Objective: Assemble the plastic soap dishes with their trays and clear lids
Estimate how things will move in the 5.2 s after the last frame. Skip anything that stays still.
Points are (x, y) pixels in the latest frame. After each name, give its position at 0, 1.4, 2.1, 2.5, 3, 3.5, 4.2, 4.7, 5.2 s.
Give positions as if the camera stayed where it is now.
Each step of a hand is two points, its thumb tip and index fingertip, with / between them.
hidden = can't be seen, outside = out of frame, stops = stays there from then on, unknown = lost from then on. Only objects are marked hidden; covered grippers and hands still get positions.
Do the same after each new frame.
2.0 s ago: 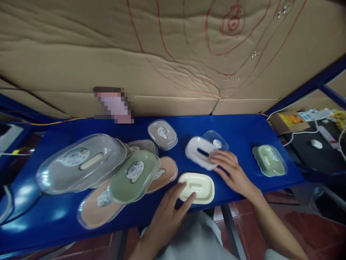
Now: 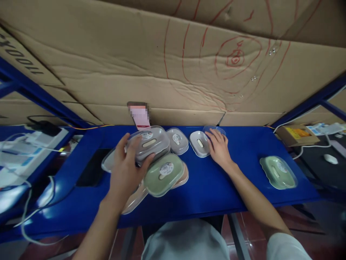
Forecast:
peach slotted soap tray: (183, 176) (183, 176) (183, 176) (183, 176) (183, 176) (183, 176) (173, 170) (176, 170) (178, 166)
green slotted soap tray: (278, 172) (221, 149) (229, 153) (233, 148) (245, 153) stops
green slotted soap tray: (164, 175) (164, 175) (164, 175) (164, 175) (164, 175) (164, 175) (213, 179) (208, 181) (209, 183)
gray slotted soap tray: (200, 143) (215, 131) stops
clear lid with sticker: (215, 132) (233, 131) stops
gray slotted soap tray: (149, 143) (167, 130) stops
gray slotted soap tray: hidden (183, 144) (203, 150) (207, 148) (207, 161) (208, 153) stops
clear lid with sticker: (175, 171) (175, 171) (175, 171) (175, 171) (175, 171) (175, 171) (172, 163) (170, 160) (170, 160)
clear lid with sticker: (165, 171) (165, 171) (165, 171) (165, 171) (165, 171) (165, 171) (214, 177) (215, 172) (215, 154)
clear lid with sticker: (148, 138) (166, 127) stops
clear lid with sticker: hidden (182, 141) (201, 147) (202, 144) (198, 147) (195, 140) stops
left hand: (154, 154)/(143, 137) (180, 163)/(177, 143) (200, 159)/(196, 151) (198, 152)/(195, 153) (189, 149)/(189, 147) (175, 180)/(177, 167) (174, 188)/(179, 179) (167, 194)/(179, 187) (177, 198)/(183, 194)
right hand: (209, 138)/(205, 131) (218, 131)/(216, 126) (229, 161)/(225, 154) (229, 152)/(225, 142) (211, 165)/(208, 153) (208, 157)/(209, 157) (216, 204)/(210, 182) (221, 193)/(212, 187) (213, 200)/(204, 189)

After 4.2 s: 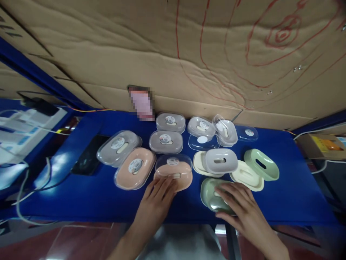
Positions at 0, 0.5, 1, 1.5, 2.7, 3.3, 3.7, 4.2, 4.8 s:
peach slotted soap tray: (173, 176) (177, 175) (179, 169) (173, 174) (173, 174) (188, 184) (211, 196) (186, 186) (186, 186)
peach slotted soap tray: (135, 169) (135, 169) (135, 169) (135, 169) (139, 170) (141, 169) (141, 172) (151, 174) (135, 173)
green slotted soap tray: (219, 195) (213, 196) (212, 196) (207, 181) (205, 146) stops
cream soap dish base: hidden (172, 194) (173, 191) (161, 198) (148, 198) (148, 198) (148, 198) (161, 208) (153, 191)
cream soap dish base: hidden hidden hidden (205, 204) (202, 183) (178, 125) stops
clear lid with sticker: (135, 166) (135, 166) (135, 166) (135, 166) (132, 162) (135, 158) (122, 168) stops
clear lid with sticker: (222, 194) (222, 184) (225, 161) stops
left hand: (172, 191)/(179, 182) (164, 197)/(177, 192) (174, 201)/(181, 197) (173, 203)/(180, 197) (143, 185)/(142, 182) (147, 183)/(143, 171) (143, 190)/(141, 175) (148, 193)/(147, 178) (157, 210)/(162, 199)
right hand: (216, 216)/(213, 191) (224, 204)/(215, 198) (213, 209)/(206, 198) (209, 193)/(203, 187) (200, 195)/(197, 189) (187, 205)/(177, 195) (219, 217)/(203, 207) (187, 212)/(182, 200) (171, 191)/(169, 185)

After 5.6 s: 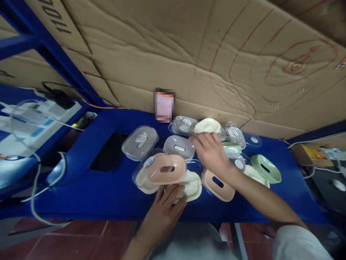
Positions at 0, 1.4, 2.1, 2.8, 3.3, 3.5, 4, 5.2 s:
gray slotted soap tray: (179, 147) (188, 151) (192, 151) stops
cream soap dish base: (208, 127) (208, 127) (208, 127) (208, 127) (212, 127) (213, 126) (218, 127) (227, 130)
clear lid with sticker: (186, 122) (186, 122) (184, 118) (186, 114) stops
clear lid with sticker: (183, 130) (175, 139) (179, 146) stops
right hand: (195, 144)/(188, 141) (195, 140)/(186, 139) (195, 125)/(188, 124) (204, 121)/(197, 117) (220, 132)/(214, 125) (216, 134)/(216, 123) (209, 142)/(204, 137) (210, 137)/(211, 134)

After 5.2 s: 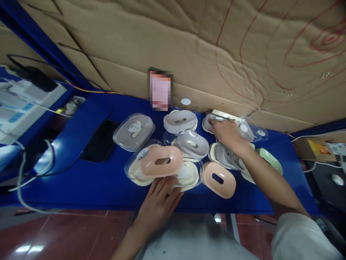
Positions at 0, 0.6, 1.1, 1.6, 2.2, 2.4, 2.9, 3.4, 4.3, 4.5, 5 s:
peach slotted soap tray: (218, 179) (218, 179) (218, 179) (218, 179) (218, 179) (218, 179) (218, 179) (218, 179) (218, 179) (222, 190) (231, 191)
green slotted soap tray: (270, 161) (270, 161) (270, 161) (270, 161) (270, 161) (270, 161) (270, 161) (270, 161) (270, 161) (270, 161) (277, 152)
gray slotted soap tray: (134, 132) (134, 132) (135, 126) (193, 134) (219, 126) (219, 132) (224, 131) (223, 129) (233, 125) stops
cream soap dish base: hidden hidden hidden hidden (234, 124) (233, 126) (231, 131) (229, 130) (238, 123) stops
clear lid with sticker: (134, 128) (134, 128) (127, 122) (183, 131) (192, 142) (194, 142) hidden hidden (197, 153) stops
left hand: (178, 192)/(181, 190) (153, 192)/(162, 193) (142, 134)/(125, 114) (193, 147)/(184, 117) (212, 145)/(211, 128) (215, 148)/(215, 135) (220, 152)/(220, 141) (215, 148)/(214, 146) (196, 185)/(213, 175) (212, 214)/(221, 207) (216, 208)/(221, 202)
right hand: (211, 128)/(212, 125) (214, 152)/(195, 144) (191, 160)/(178, 148) (202, 140)/(202, 125) (221, 142)/(225, 128) (216, 144)/(220, 134) (218, 147)/(222, 136) (214, 147)/(223, 133) (295, 198)/(300, 187) (279, 181)/(292, 171) (272, 166)/(269, 158)

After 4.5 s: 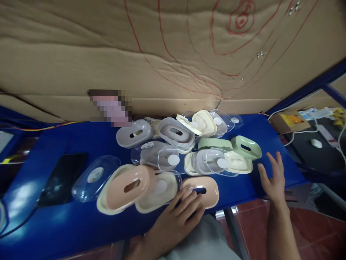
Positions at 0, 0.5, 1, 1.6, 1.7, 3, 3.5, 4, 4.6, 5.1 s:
peach slotted soap tray: (130, 186) (130, 186) (130, 186) (130, 186) (130, 186) (130, 186) (130, 186) (134, 183) (129, 177) (135, 178)
green slotted soap tray: (247, 147) (241, 137) (240, 143) stops
cream soap dish base: (237, 162) (237, 162) (236, 171) (237, 174) stops
clear lid with sticker: (172, 160) (172, 160) (172, 160) (172, 160) (172, 160) (171, 166) (172, 170) (173, 164) stops
left hand: (195, 220)/(203, 210) (199, 212)/(204, 204) (199, 216)/(205, 208) (201, 212)/(204, 204) (202, 213)/(205, 206) (172, 182)/(172, 167) (176, 190)/(176, 177) (150, 197)/(149, 181) (142, 188)/(132, 176) (141, 209)/(142, 201)
right hand: (259, 164)/(268, 151) (249, 151)/(245, 143) (244, 177)/(240, 167) (220, 131)/(217, 123) (216, 134)/(212, 127) (208, 146)/(200, 147) (185, 151)/(179, 142) (205, 130)/(193, 126) (236, 129)/(236, 124) (236, 129)/(237, 126)

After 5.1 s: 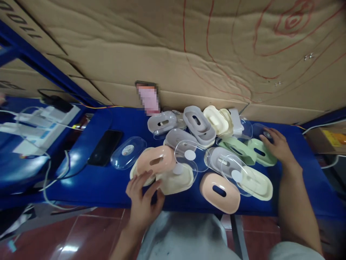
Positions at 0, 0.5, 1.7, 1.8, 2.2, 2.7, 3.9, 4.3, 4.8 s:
peach slotted soap tray: (220, 192) (220, 192) (217, 192) (218, 195) (216, 194) (216, 194) (178, 226) (173, 206) (178, 212)
cream soap dish base: (175, 178) (175, 178) (175, 178) (175, 178) (175, 178) (175, 178) (174, 177) (178, 196) (180, 198)
left hand: (158, 188)/(162, 181) (172, 197)/(179, 192) (166, 205)/(172, 199) (166, 205)/(171, 200) (166, 203)/(171, 196) (164, 204)/(170, 196) (159, 207)/(165, 202) (162, 209)/(157, 199) (166, 215)/(165, 195)
right hand: (260, 137)/(262, 134) (288, 157)/(285, 148) (196, 205)/(194, 193) (202, 209)/(198, 202) (193, 230)/(183, 230) (214, 243)/(204, 239) (184, 237)/(179, 225) (178, 219)/(171, 209) (180, 220)/(176, 209)

